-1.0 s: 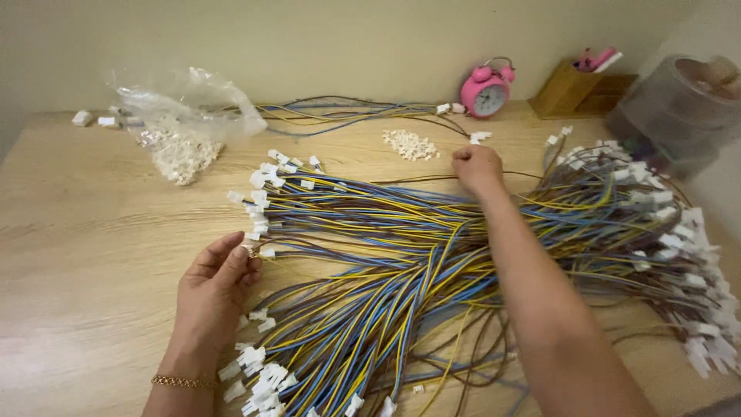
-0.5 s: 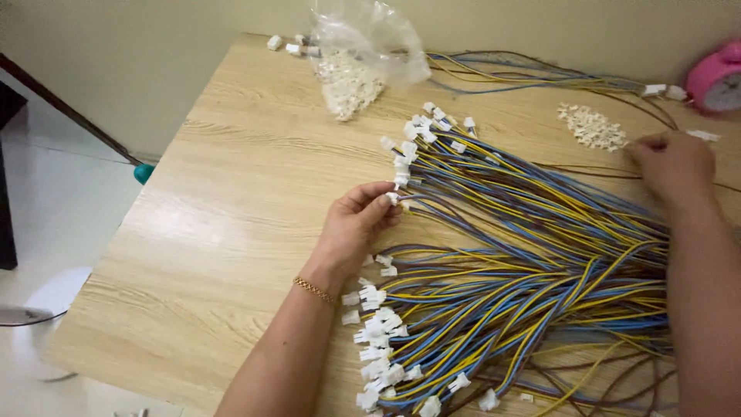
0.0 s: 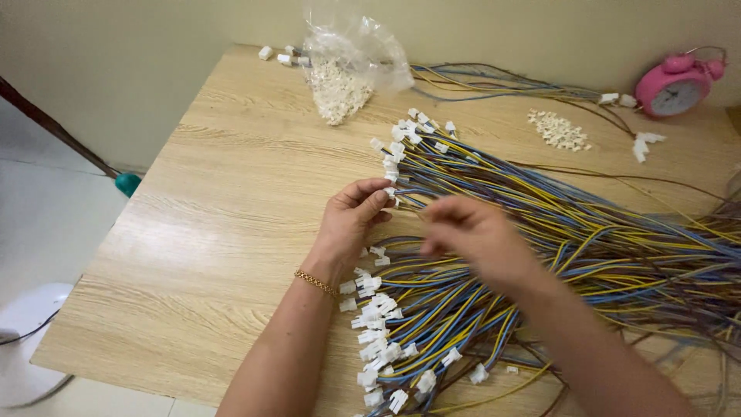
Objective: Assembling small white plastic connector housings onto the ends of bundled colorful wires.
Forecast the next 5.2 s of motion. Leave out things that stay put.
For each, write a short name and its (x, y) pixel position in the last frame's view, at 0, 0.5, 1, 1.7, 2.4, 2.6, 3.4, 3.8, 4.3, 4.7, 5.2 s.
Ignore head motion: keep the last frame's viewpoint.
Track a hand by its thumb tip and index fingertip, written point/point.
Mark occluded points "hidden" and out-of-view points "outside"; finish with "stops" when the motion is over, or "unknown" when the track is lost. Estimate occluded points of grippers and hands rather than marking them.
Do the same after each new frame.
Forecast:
three-wire harness with white connector: (391, 193) (397, 190) (404, 196) (412, 201) (416, 208) (415, 206) (409, 207) (409, 208) (392, 238) hidden hidden
small white plastic clip: (421, 215) (396, 212) (404, 207) hidden hidden hidden hidden hidden hidden hidden hidden
left hand: (384, 194)/(388, 184) (390, 191)/(394, 180) (395, 197)/(399, 185) (403, 206)/(408, 194) (407, 212)/(411, 203) (407, 210)/(412, 201) (401, 210)/(407, 199) (403, 211)/(408, 204) (388, 235)/(395, 228) (375, 202)/(370, 199) (386, 211)/(384, 201)
right hand: (431, 227)/(424, 220) (402, 220)/(394, 203) (415, 208)/(413, 202) (419, 208)/(418, 205) (424, 210)/(416, 208) (421, 209)/(414, 210) (425, 202)/(414, 208) (415, 207)/(413, 204) (593, 154)/(590, 150) (577, 152)/(587, 147) (568, 125)/(573, 114)

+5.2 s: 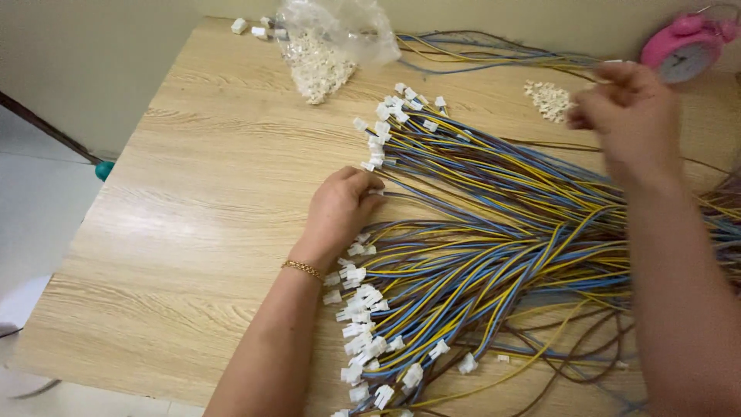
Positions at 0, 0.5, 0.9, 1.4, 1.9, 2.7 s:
three-wire harness with white connector: (377, 192) (395, 190) (396, 189) (404, 195) (408, 193) (411, 192)
small white plastic clip: hidden (398, 231) (425, 206) (442, 187) (446, 182) (415, 201)
left hand: (381, 199)/(379, 188) (390, 198)/(396, 177) (391, 193)/(398, 186) (405, 202)/(412, 193) (410, 201)/(420, 193) (405, 199)/(409, 187)
right hand: (585, 95)/(591, 82) (400, 241)/(394, 225) (425, 213)/(422, 198) (446, 194)/(440, 183) (446, 189)/(443, 177) (423, 202)/(419, 199)

